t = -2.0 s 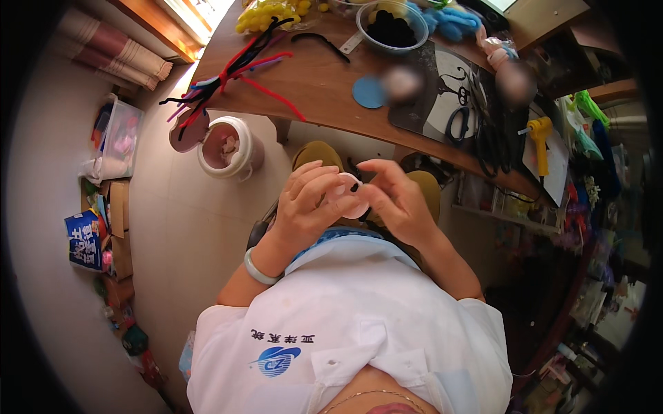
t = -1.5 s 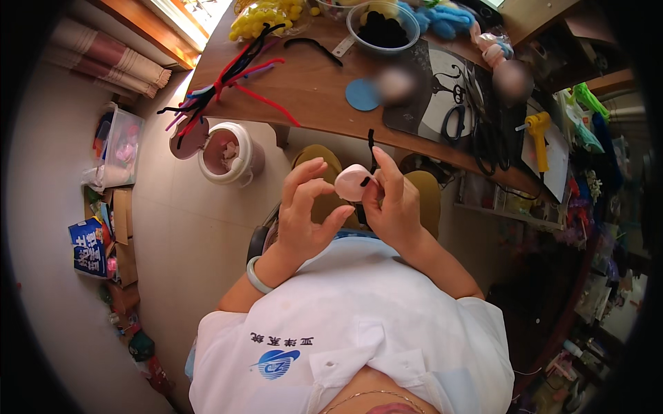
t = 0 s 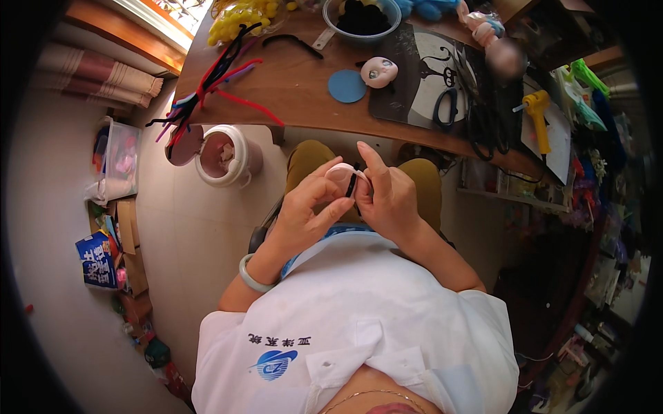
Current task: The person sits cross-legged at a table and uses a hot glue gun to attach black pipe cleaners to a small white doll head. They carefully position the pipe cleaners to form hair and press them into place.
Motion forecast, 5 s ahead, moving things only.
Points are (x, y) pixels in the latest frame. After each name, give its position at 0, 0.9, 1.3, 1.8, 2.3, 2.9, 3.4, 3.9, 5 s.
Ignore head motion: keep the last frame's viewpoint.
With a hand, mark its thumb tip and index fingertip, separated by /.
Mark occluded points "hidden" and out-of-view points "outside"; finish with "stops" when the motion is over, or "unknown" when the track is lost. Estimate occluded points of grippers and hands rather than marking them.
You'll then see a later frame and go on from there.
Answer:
pale pink doll face shell: (345, 180) (348, 185) (344, 196) (346, 196) (353, 194) (351, 191) (352, 193) (348, 198) (338, 202)
short black pipe cleaner: (352, 183) (353, 181) (346, 189) (347, 187) (349, 195) (361, 189) (361, 184) (349, 172) (338, 195)
left hand: (347, 203)/(336, 200) (350, 195)/(341, 193) (354, 196)/(349, 174) (351, 191)/(352, 174) (346, 187)/(356, 169) (338, 191)/(345, 182) (339, 186)/(349, 165) (350, 221)/(353, 165) (325, 203)/(349, 174)
right hand: (361, 175)/(362, 144) (365, 165)/(365, 168) (361, 169)/(359, 172) (362, 167)/(361, 171) (368, 164)/(364, 168) (369, 183)/(357, 172) (370, 188)/(363, 187) (355, 184)/(352, 173) (351, 199)/(356, 196)

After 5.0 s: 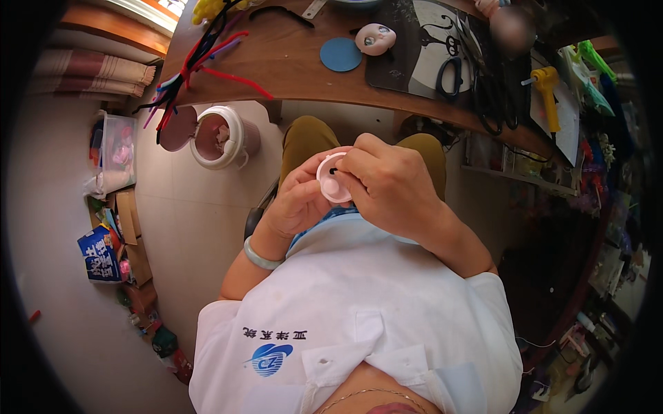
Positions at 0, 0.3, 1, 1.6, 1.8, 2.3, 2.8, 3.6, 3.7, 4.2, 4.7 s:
pale pink doll face shell: (334, 179) (339, 168) (337, 169) (335, 172) (336, 173) (340, 169) (343, 175) (349, 180) (350, 181) (350, 181) (355, 155)
short black pipe cleaner: (334, 171) (341, 152) (334, 158) (330, 160) (332, 158) (339, 154) (361, 162) (366, 162) (366, 163) (345, 166) hidden
left hand: (320, 180)/(346, 149) (325, 172)/(335, 144) (324, 171)/(329, 151) (320, 167)/(328, 154) (322, 165)/(329, 152) (333, 154)/(332, 153) (337, 158)/(339, 158) (344, 166)/(346, 169) (343, 165)/(347, 169) (342, 163)/(345, 165) (350, 172)/(348, 151)
right hand: (348, 175)/(353, 171) (350, 158)/(356, 157) (343, 161)/(343, 158) (342, 164)/(342, 162) (342, 163)/(347, 163) (348, 162)/(350, 158) (354, 159)/(357, 160) (358, 162)/(359, 163) (359, 164)/(360, 165) (356, 168)/(357, 168) (356, 162)/(359, 160)

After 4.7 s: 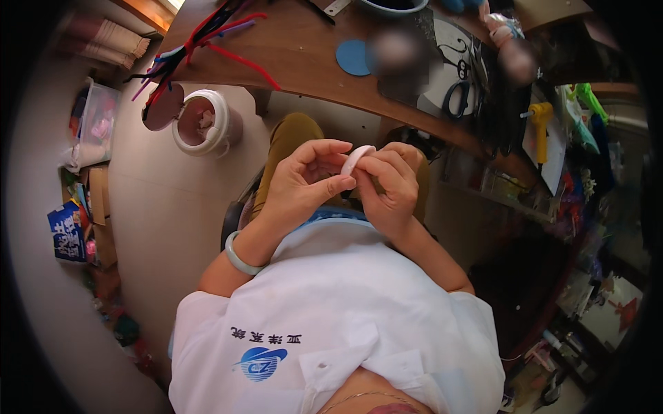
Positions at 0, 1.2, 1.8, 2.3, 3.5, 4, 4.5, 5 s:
pale pink doll face shell: (356, 161) (373, 166) (375, 171) (365, 180) (357, 190) (362, 197) (358, 203) (359, 204)
short black pipe cleaner: hidden hidden hidden (362, 170) (352, 171) (388, 180) hidden hidden
left hand: (351, 178)/(351, 157) (362, 192)/(366, 161) (365, 195)/(365, 173) (355, 178)/(361, 166) (345, 164)/(351, 169) (354, 178)/(353, 180) (351, 188)/(348, 194) (352, 192)/(349, 195)
right hand: (355, 168)/(360, 167) (365, 175)/(375, 168) (368, 177)/(379, 173) (368, 175)/(374, 166) (367, 176)/(368, 173) (374, 177)/(377, 174) (368, 182)/(366, 182) (367, 180)/(366, 180)

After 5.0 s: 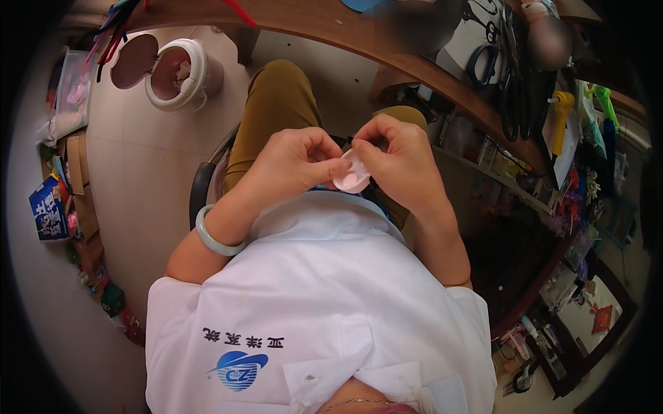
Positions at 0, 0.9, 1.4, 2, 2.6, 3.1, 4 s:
pale pink doll face shell: (351, 173) (370, 134) (386, 128) (378, 110) (365, 114) (362, 129) (363, 141)
short black pipe cleaner: hidden (378, 149) (391, 157) (397, 127) (366, 152) (388, 158) (378, 168)
yellow hot glue gun: (561, 112) (561, 112) (557, 111) (554, 103) (571, 173) (472, 195) (454, 202)
left hand: (343, 158)/(338, 160) (359, 148)/(372, 107) (378, 160)/(389, 99) (384, 145)/(382, 87) (372, 132)/(363, 94) (361, 150)/(354, 108) (366, 161)/(366, 131)
right hand: (362, 144)/(361, 144) (414, 133)/(429, 115) (553, 143)/(562, 142) (551, 129)/(563, 123) (551, 192)/(562, 163) (460, 225)/(473, 197) (450, 222)/(454, 196)

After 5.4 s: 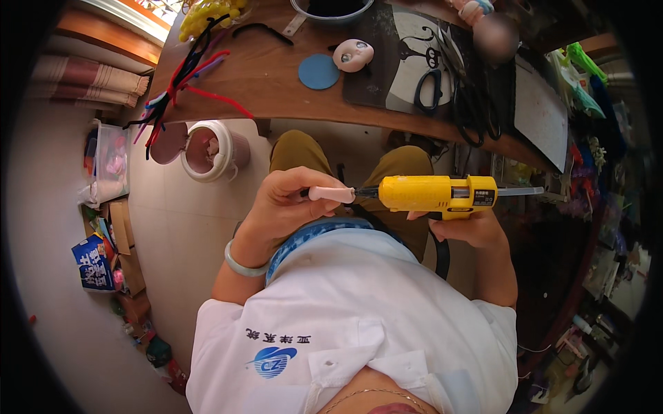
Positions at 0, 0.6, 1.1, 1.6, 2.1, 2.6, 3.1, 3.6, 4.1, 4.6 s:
pale pink doll face shell: (331, 194) (335, 203) (350, 219) (345, 217) (347, 230) (342, 224) (332, 214) (330, 177) (316, 174) (311, 166)
short black pipe cleaner: hidden hidden (344, 184) (336, 181) (340, 189) (341, 183) (327, 165) (313, 137) (321, 140) (317, 134)
yellow hot glue gun: (435, 195) (436, 198) (448, 216) (430, 204) (437, 244) (424, 203) (433, 233) (413, 236) (486, 199) (553, 123)
left hand: (333, 205)/(339, 189) (333, 211)/(342, 200) (343, 228)/(353, 229) (335, 233)/(340, 232) (337, 248)/(344, 250) (334, 236)/(349, 241) (347, 237)/(343, 203) (339, 193)/(338, 179) (326, 186)/(320, 175) (315, 176)/(322, 159)
right hand: (436, 227)/(425, 201) (435, 234)/(423, 207) (439, 238)/(432, 219) (432, 242)/(419, 219) (421, 254)/(417, 229) (429, 242)/(416, 227) (415, 245)/(413, 220) (401, 235)/(407, 212) (465, 191)/(472, 184) (532, 140)/(539, 127)

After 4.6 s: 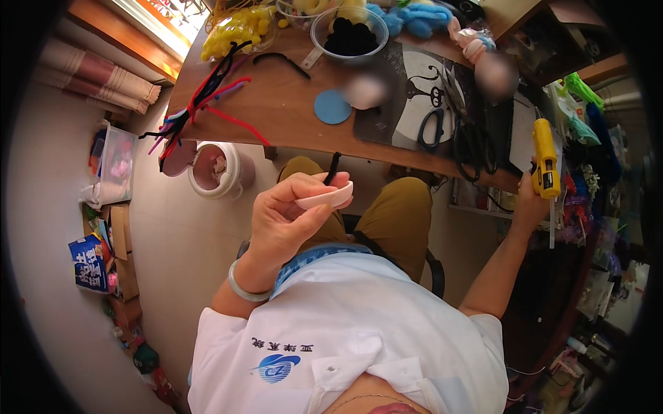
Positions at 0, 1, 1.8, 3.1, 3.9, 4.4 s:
pale pink doll face shell: (325, 197) (321, 172) (309, 174) (320, 189) (311, 189) (313, 188)
short black pipe cleaner: (333, 168) (347, 155) (326, 149) (310, 206) (315, 173) (311, 178)
yellow hot glue gun: (545, 158) (524, 136) (525, 136) (522, 144) stops
left hand: (328, 205)/(335, 191) (305, 168)/(318, 161) (288, 172)/(295, 174) (288, 157)/(338, 170) (275, 159)/(329, 159) (279, 158)/(330, 159)
right hand: (527, 174)/(534, 160) (516, 146)/(531, 149) (526, 152)/(542, 146) (321, 215)/(310, 209) (323, 182)/(331, 182) (320, 185)/(327, 182)

